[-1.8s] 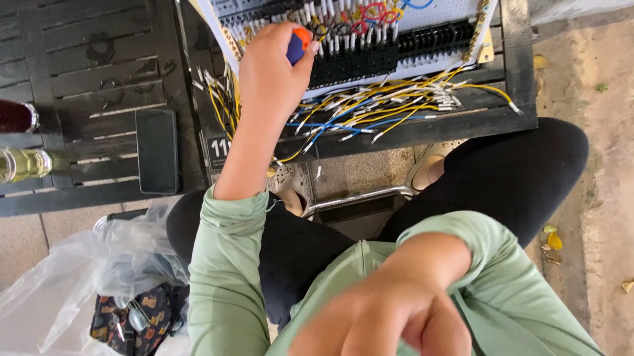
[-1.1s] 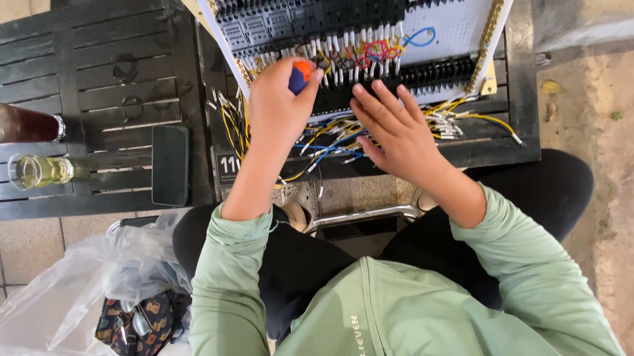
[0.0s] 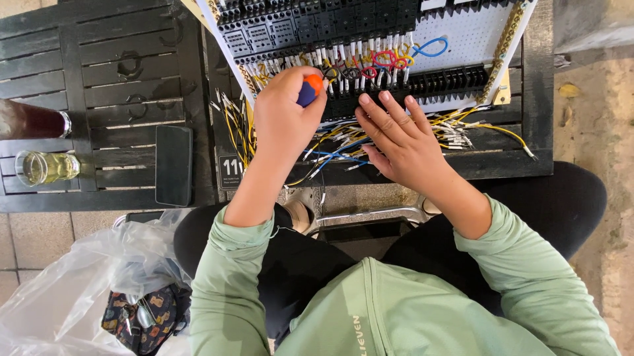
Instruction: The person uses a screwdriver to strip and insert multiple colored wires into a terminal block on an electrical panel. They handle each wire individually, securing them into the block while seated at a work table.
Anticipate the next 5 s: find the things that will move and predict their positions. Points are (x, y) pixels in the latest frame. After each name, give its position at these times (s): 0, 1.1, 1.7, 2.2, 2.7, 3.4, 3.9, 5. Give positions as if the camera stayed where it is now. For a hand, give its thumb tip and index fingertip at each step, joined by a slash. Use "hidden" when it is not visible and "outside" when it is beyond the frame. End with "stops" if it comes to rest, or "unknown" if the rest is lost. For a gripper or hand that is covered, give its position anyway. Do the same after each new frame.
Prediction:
orange and blue screwdriver: (309, 90) (304, 84) (293, 158) (318, 159) (321, 156) (328, 157) (331, 151) hidden
left hand: (321, 80)/(318, 78) (324, 88)/(312, 94) (295, 180)/(280, 171) (329, 185)/(322, 182) (332, 177)/(330, 167) (358, 173)/(357, 144) (331, 162)/(351, 175) (361, 150)/(361, 143)

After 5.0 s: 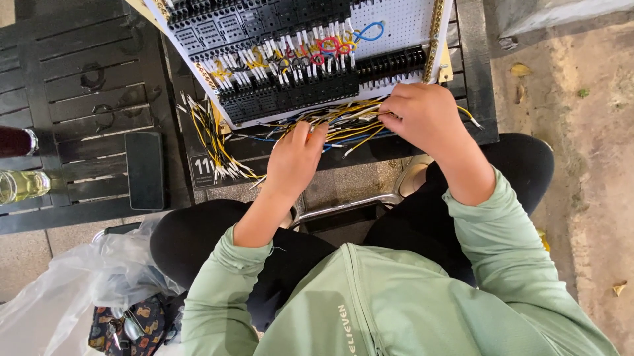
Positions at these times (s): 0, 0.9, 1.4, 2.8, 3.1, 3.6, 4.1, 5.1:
orange and blue screwdriver: hidden hidden (242, 151) hidden hidden (284, 130) (225, 127) (247, 104)
yellow wire with white ends: (376, 117) (393, 85) (264, 121) hidden hidden hidden hidden hidden
blue wire with white ends: (289, 142) (289, 142) (289, 142) hidden hidden (307, 106) (252, 107) (273, 114)
left hand: (321, 136)/(320, 129) (328, 141)/(326, 122) (259, 140)/(264, 141) (333, 140)/(331, 131) (327, 128)/(320, 132) (304, 115)/(305, 114) (244, 103)/(242, 102) (267, 87)/(266, 92)
right hand: (384, 104)/(390, 113) (393, 95)/(394, 94) (321, 149)/(324, 146) (358, 129)/(363, 132) (356, 129)/(362, 132) (356, 123)/(361, 124) (344, 135)/(348, 126) (330, 143)/(331, 142)

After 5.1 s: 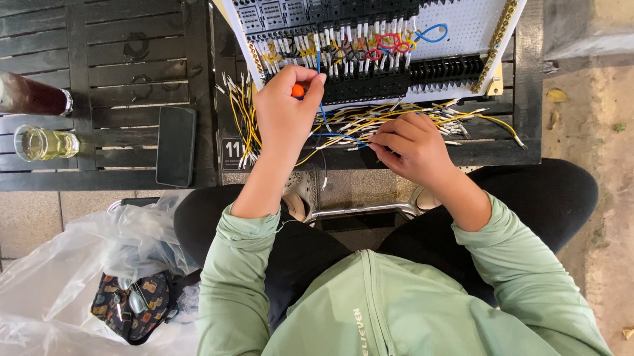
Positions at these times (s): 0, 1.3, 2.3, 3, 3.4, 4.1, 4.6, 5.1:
orange and blue screwdriver: (297, 91) (301, 86) (304, 89) (273, 63) (314, 75) (321, 87) (313, 60) (312, 62)
left hand: (321, 76)/(319, 81) (316, 78)/(318, 84) (314, 88)/(318, 76) (276, 68)/(264, 62) (354, 90)/(323, 87) (329, 103)/(348, 73) (311, 92)/(333, 53) (301, 87)/(309, 55)
right hand: (371, 142)/(373, 141) (316, 42)/(321, 43) (318, 36)/(325, 50) (317, 29)/(322, 43) (325, 35)/(322, 45) (330, 32)/(331, 52) (337, 29)/(331, 47) (324, 26)/(327, 48)

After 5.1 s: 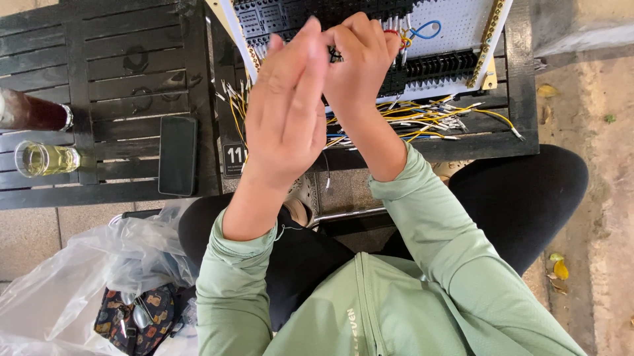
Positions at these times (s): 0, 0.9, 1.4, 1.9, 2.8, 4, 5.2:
orange and blue screwdriver: (316, 58) (315, 61) (285, 80) (246, 70) (247, 61) (172, 94) (308, 84)
blue wire with white ends: hidden hidden (327, 85) (326, 78) (319, 47) (321, 49) (312, 48)
left hand: (306, 82)/(315, 48) (307, 83)/(331, 58) (296, 94)/(274, 66) (234, 60)/(209, 43) (226, 59)/(214, 59) (193, 77)/(149, 59) (322, 88)/(318, 83)
right hand: (321, 28)/(325, 49) (317, 29)/(327, 45) (327, 75)/(342, 79) (355, 74)/(346, 78) (320, 73)/(323, 71) (320, 64)/(325, 49) (318, 36)/(309, 30)

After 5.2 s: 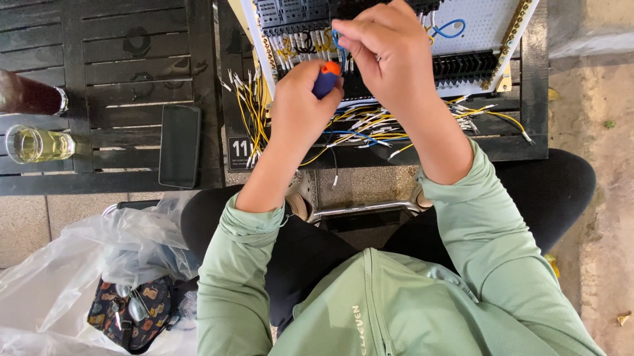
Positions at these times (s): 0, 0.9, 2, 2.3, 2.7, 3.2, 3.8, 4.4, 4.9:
orange and blue screwdriver: (326, 79) (307, 47) (326, 58) (329, 59) (321, 59) (315, 53) (317, 55) (329, 67) (318, 67)
blue wire with white ends: (337, 42) (339, 48) (338, 41) (341, 45) (346, 51) (340, 45) (341, 44) (347, 45) (346, 48)
left hand: (340, 84)/(336, 78) (328, 38)/(328, 38) (330, 61)/(323, 49) (324, 62)/(328, 40) (329, 64)/(332, 59) (331, 53)/(331, 44) (334, 48)/(336, 24) (338, 61)/(343, 37) (341, 64)/(341, 42)
right hand: (343, 29)/(335, 23) (348, 54)/(336, 44) (345, 38)/(346, 36) (340, 41)/(342, 41) (338, 56)/(346, 40) (348, 51)/(343, 34) (351, 45)/(348, 35) (351, 43)/(358, 28) (358, 44)/(362, 27)

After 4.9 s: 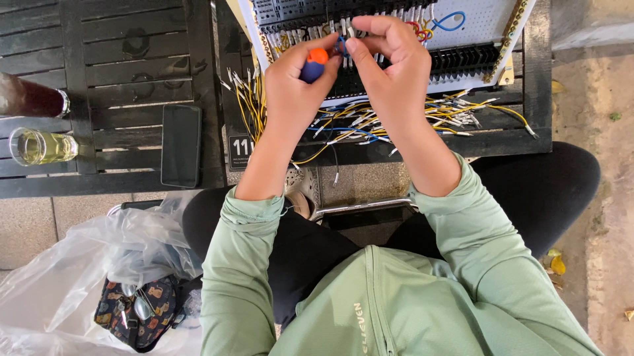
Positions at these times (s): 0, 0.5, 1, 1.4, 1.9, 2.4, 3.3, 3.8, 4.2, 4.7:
orange and blue screwdriver: (314, 64) (303, 58) (294, 39) (297, 38) (311, 53) (313, 59) (313, 50) (313, 50) (318, 55) (320, 60)
left hand: (338, 61)/(337, 38) (332, 52)/(335, 46) (324, 26)/(322, 35) (324, 28)/(308, 17) (318, 46)/(321, 29) (328, 55)/(329, 31) (328, 55)/(331, 42) (325, 56)/(330, 41) (327, 62)/(330, 50) (337, 60)/(333, 44)
right hand: (353, 41)/(357, 23) (343, 49)/(346, 41) (339, 56)/(342, 34) (345, 51)/(346, 38) (348, 39)/(340, 28) (345, 35)/(343, 25) (336, 40)/(342, 39) (334, 43)/(341, 41) (339, 49)/(342, 41) (367, 57)/(364, 49)

